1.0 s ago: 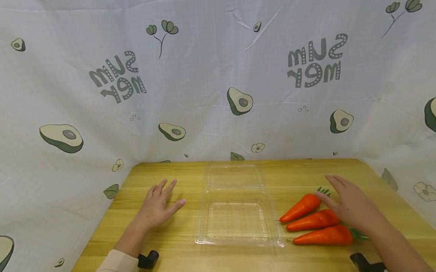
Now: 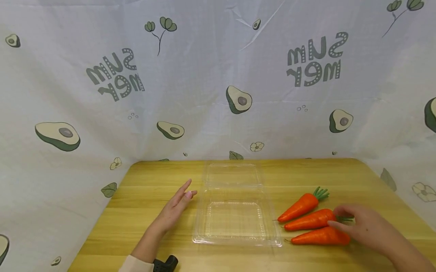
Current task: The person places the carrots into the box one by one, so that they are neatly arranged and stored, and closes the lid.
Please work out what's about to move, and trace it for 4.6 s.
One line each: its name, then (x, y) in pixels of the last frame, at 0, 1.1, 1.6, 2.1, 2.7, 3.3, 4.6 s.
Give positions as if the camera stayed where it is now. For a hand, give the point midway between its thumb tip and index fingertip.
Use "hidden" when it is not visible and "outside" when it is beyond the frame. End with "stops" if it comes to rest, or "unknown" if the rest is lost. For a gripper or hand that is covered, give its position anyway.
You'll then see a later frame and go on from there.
orange carrot with green top: (324, 236) (323, 237) (322, 236) (317, 223) (295, 211) (267, 219) (238, 230)
left hand: (198, 187) (212, 195) stops
right hand: (338, 221) (338, 237) (335, 238) (330, 226) (307, 217) (279, 223) (252, 233)

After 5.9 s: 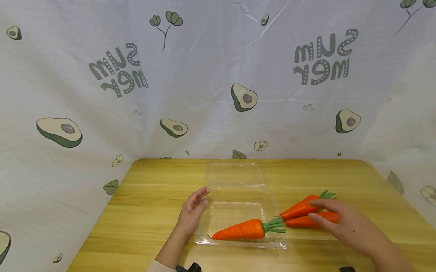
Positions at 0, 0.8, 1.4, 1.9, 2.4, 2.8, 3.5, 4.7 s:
orange carrot with green top: (316, 220) (322, 221) (321, 224) (320, 220) (319, 220) (317, 209) (287, 204) (254, 204)
right hand: (316, 214) (337, 217) (337, 222) (338, 224) (337, 224) (336, 212) (310, 208) (273, 205)

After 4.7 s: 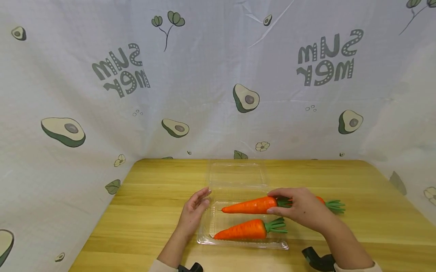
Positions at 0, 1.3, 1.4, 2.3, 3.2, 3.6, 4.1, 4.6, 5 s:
orange carrot with green top: (255, 206) (246, 214) (245, 215) (240, 218) stops
right hand: (275, 206) (263, 213) (261, 214) (257, 216) (262, 211) (265, 208) (280, 198) (317, 192) (325, 197)

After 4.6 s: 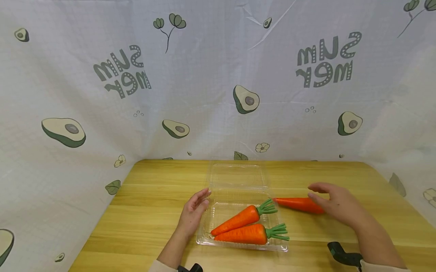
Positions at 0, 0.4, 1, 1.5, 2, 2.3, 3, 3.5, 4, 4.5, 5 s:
orange carrot with green top: (304, 205) (304, 205) (303, 205) (303, 208) (303, 207) (304, 197) (289, 185) (255, 194) (249, 196) (244, 200) (238, 203)
right hand: (316, 193) (325, 198) (324, 202) (322, 208) (321, 209) (324, 201) (310, 189) (277, 194) (269, 195) (262, 198) (256, 200)

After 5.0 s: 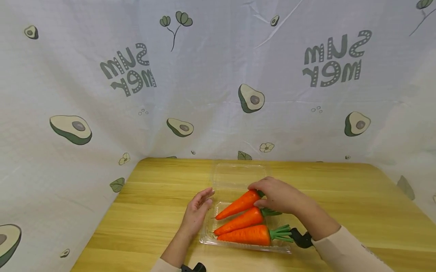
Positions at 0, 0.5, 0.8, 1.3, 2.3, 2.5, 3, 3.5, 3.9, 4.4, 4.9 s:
clear plastic clamshell box: (243, 209) (243, 209) (243, 209) (243, 209) (243, 208) (244, 206) (245, 199) (245, 199) (246, 206) (246, 213) (246, 213)
left hand: (220, 196) (219, 195) (220, 196) (220, 196) (219, 185) (220, 184) (219, 183) (219, 183) (220, 185) (220, 187) (217, 184)
right hand: (260, 201) (259, 200) (266, 191) (284, 180) (284, 188) (285, 188) (286, 187) (286, 188) stops

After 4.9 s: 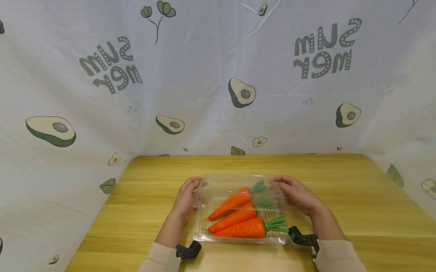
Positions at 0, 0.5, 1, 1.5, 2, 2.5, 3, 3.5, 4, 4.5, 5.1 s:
clear plastic clamshell box: (239, 209) (241, 198) (239, 189) (240, 186) (239, 183) (241, 180) (241, 178) stops
left hand: (209, 182) (208, 177) (207, 175) (212, 186) (212, 185) (214, 188) stops
right hand: (280, 186) (283, 177) (281, 174) (282, 178) (284, 177) (286, 179) (284, 177) (284, 180) (284, 176) (284, 178) (284, 183)

